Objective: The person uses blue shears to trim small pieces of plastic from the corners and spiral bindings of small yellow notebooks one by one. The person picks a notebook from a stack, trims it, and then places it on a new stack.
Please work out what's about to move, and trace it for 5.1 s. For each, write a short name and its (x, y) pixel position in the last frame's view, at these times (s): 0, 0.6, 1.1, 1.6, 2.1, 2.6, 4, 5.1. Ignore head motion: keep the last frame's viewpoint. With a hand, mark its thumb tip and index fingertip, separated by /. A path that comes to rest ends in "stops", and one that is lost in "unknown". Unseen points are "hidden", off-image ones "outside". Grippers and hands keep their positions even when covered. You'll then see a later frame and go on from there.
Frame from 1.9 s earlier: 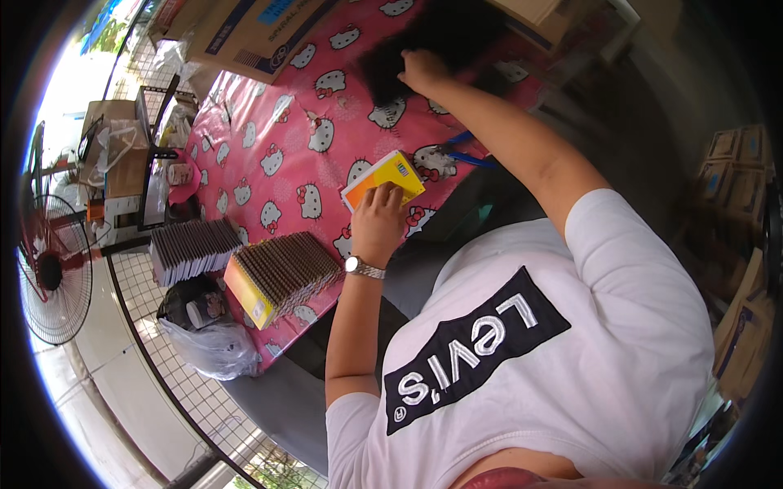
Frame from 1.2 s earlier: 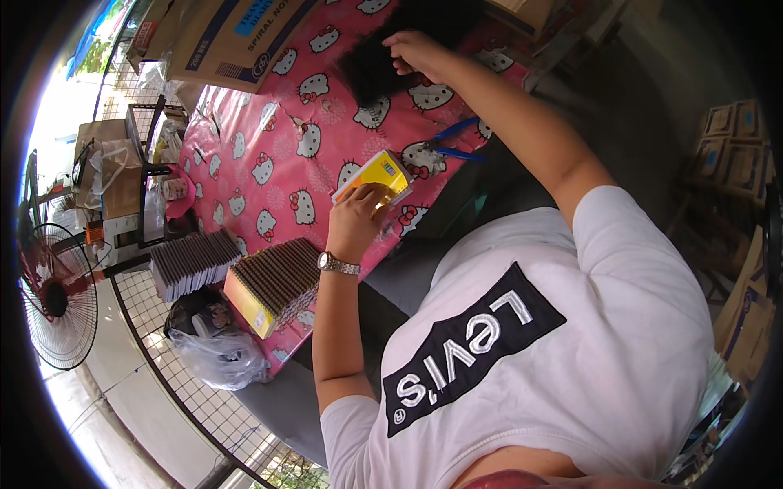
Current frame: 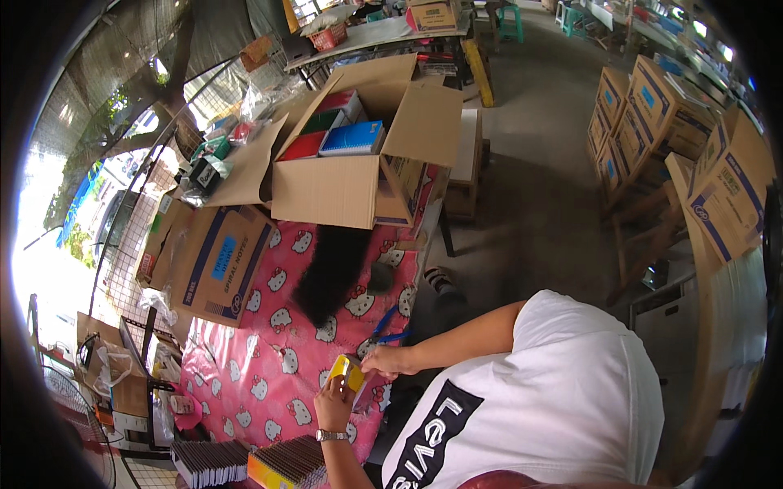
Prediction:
small yellow notebook: (346, 374) (352, 378) (348, 378) (342, 375) (399, 329) (493, 308) (489, 323) (509, 309)
left hand: (346, 389)/(342, 379) (342, 386)/(338, 378) (336, 379)/(328, 372) (332, 375)/(325, 370) (383, 330)/(385, 327) (480, 303)/(483, 302) (483, 328)/(481, 319) (504, 301)/(508, 287)
right hand: (364, 372)/(361, 374) (351, 365)/(355, 374) (363, 355)/(358, 349) (355, 395)/(330, 365) (417, 334)/(409, 312) (506, 318)/(505, 305) (499, 339)/(509, 326) (513, 325)/(510, 315)

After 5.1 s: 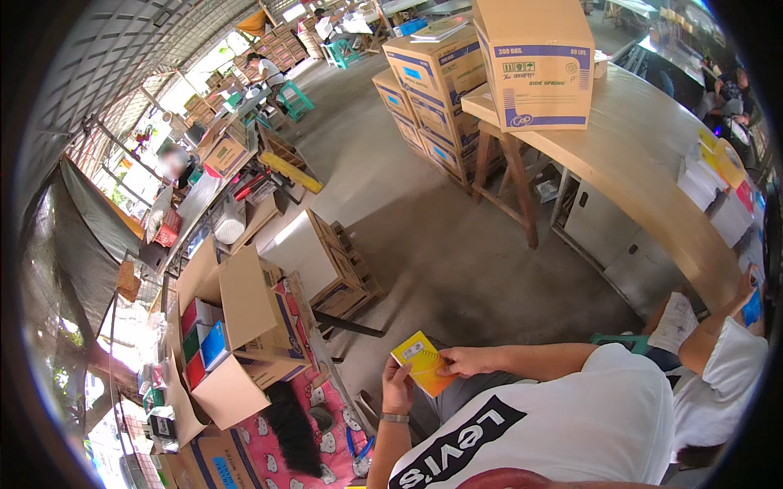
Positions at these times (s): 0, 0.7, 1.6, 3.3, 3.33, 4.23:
small yellow notebook: (425, 363) (380, 393) (363, 406) outside outside outside
black spiral binding coil: hidden hidden hidden outside outside (350, 482)
left hand: (412, 365)/(408, 350) (349, 388)/(360, 366) (340, 407)/(352, 385) outside outside outside
right hand: (439, 371)/(433, 363) (401, 399)/(398, 387) (387, 423)/(390, 412) outside outside/(357, 488) (356, 473)/(346, 477)

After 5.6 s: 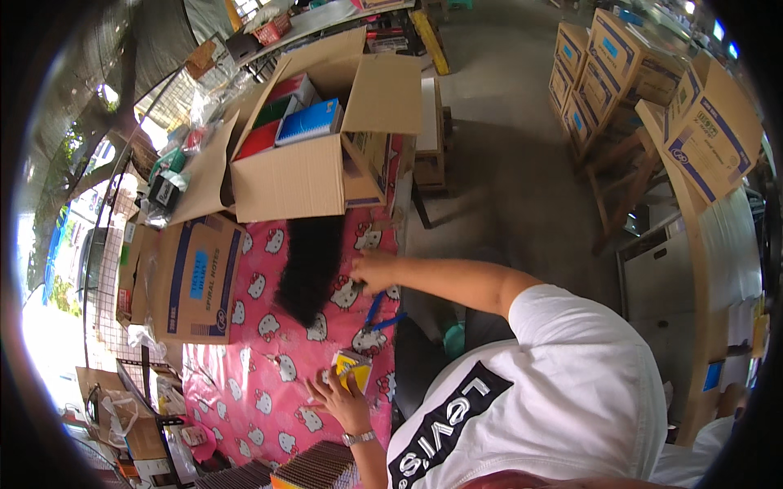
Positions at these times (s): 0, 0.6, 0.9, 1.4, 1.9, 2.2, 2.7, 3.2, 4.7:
blue-handled shears: (379, 315) (379, 315) (379, 315) (379, 315) (379, 315) (379, 315) (379, 315) (379, 315) (339, 402)
dark green rubber pad: (360, 284) (349, 365) (345, 347) (336, 337) (334, 358) (325, 364) (324, 364) (363, 269) (363, 269)
black spiral binding coil: (352, 358) (352, 361) (352, 363) (351, 366) (353, 372) (350, 369) (350, 366) (326, 369) (330, 368)
left hand: (347, 375)/(337, 371) (359, 371)/(343, 369) (359, 372)/(342, 369) (350, 373)/(338, 367) (343, 383)/(331, 377) (343, 379)/(330, 374) (341, 376)/(327, 372) (328, 397)/(323, 393) (337, 400)/(327, 393)
right hand: (366, 299)/(356, 287) (357, 360)/(350, 362) (354, 359)/(344, 358) (338, 318)/(336, 323) (348, 364)/(345, 353) (341, 364)/(338, 357) (339, 366)/(333, 362) (376, 306)/(356, 286) (360, 405)/(347, 395)

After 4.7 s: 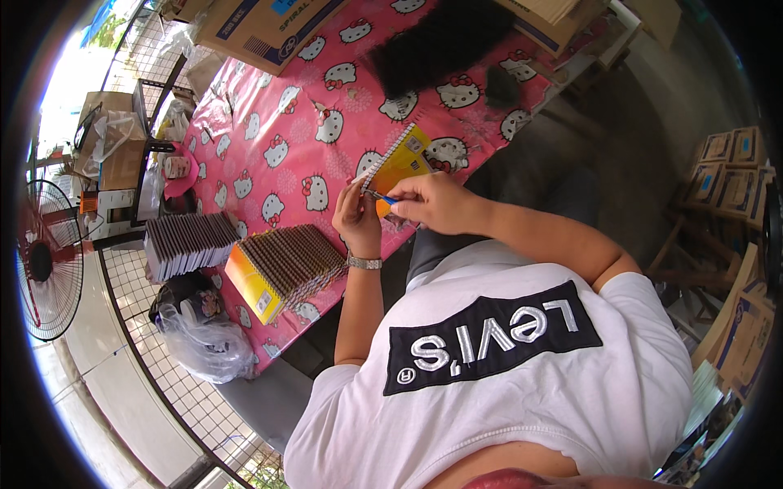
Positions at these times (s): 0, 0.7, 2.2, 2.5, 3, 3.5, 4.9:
small yellow notebook: (396, 161) (248, 284) (261, 286) stops
blue-handled shears: (387, 198) (474, 144) stops
black spiral binding coil: (387, 154) (262, 270) hidden hidden hidden hidden hidden
left hand: (367, 191)/(363, 178) (245, 320)/(239, 317) (405, 198)/(401, 186) (404, 198)/(403, 186) (382, 191)/(378, 182) (373, 195)/(368, 190) (414, 210)/(394, 190)
right hand: (398, 215)/(388, 194) (440, 45)/(444, 32) (452, 142)/(440, 129) (417, 143)/(404, 137) (413, 145)/(403, 145) (422, 151)/(409, 148) (424, 159)/(414, 159)

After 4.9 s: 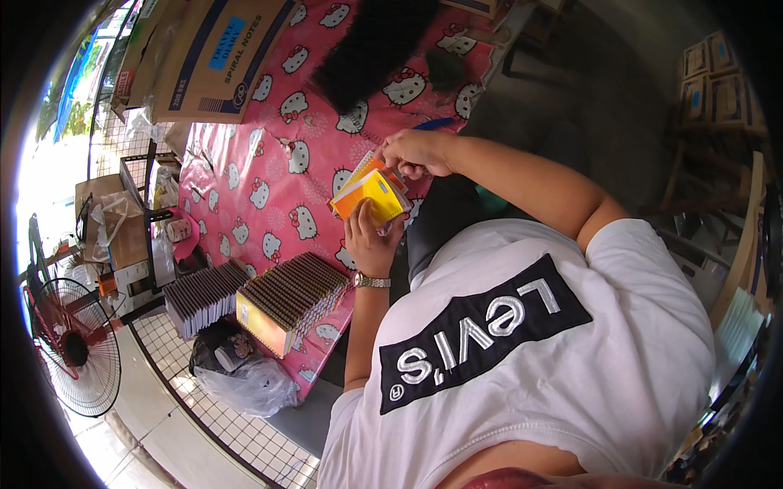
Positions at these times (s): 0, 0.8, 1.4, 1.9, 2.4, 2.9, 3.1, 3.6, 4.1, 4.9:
small yellow notebook: (369, 196) (379, 183) (371, 187) (372, 185) (369, 186) (376, 184) (371, 190) (374, 187) (370, 188) (368, 193)
dark green rubber pad: (445, 70) (445, 70) (445, 70) (445, 70) (445, 70) (442, 81) (427, 90) (387, 174) (388, 173) (362, 177)
black spiral binding coil: hidden hidden hidden hidden hidden (389, 167) (383, 174) hidden hidden (375, 182)
left hand: (394, 214)/(369, 201) (363, 173)/(356, 168) (369, 191)/(367, 178) (370, 188)/(365, 176) (373, 198)/(367, 185) (366, 191)/(362, 185) (365, 192)/(355, 190) (383, 193)/(367, 186) (384, 191)/(362, 181) (358, 195)/(344, 190)
right hand: (388, 163)/(379, 166) (395, 169)/(389, 139) (389, 176)/(371, 170) (381, 177)/(370, 174) (383, 184)/(369, 171) (434, 100)/(424, 76) (430, 113)/(415, 92) (394, 179)/(379, 173) (392, 174)/(381, 169) (379, 174)/(368, 170)

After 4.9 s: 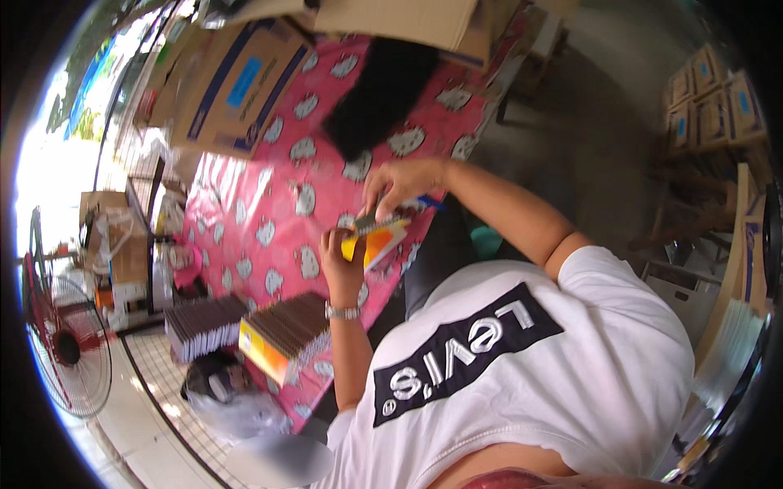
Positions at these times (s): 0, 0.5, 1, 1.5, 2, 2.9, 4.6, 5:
small yellow notebook: (371, 236) (377, 224) (379, 219) (379, 215) (365, 214) (331, 219) (263, 349) (258, 335)
small yellow notebook: (385, 243) (385, 243) (385, 243) (385, 243) (385, 243) (361, 244) (367, 239) (367, 239)
blue-handled shears: (428, 202) (428, 202) (428, 202) (428, 202) (417, 191) (384, 232) (429, 185) (429, 185)
dark green rubber pad: (367, 220) (355, 217) (347, 222) (357, 186) (434, 132) (434, 132) hidden hidden
black spiral binding coil: (377, 226) (376, 219) (377, 215) (374, 212) (356, 208) (322, 214) (274, 341) (266, 330)
left hand: (361, 238)/(349, 232) (362, 234)/(350, 229) (363, 230)/(348, 226) (357, 231)/(341, 228) (344, 241)/(339, 237) (315, 258)/(308, 249) (266, 344)/(247, 335) (278, 331)/(240, 326)
right hand: (382, 218)/(372, 214) (372, 214)/(364, 211) (364, 219)/(357, 218) (373, 194)/(369, 184) (424, 201)/(415, 174) (396, 243)/(380, 215) (379, 116)/(377, 109) (380, 116)/(376, 104)

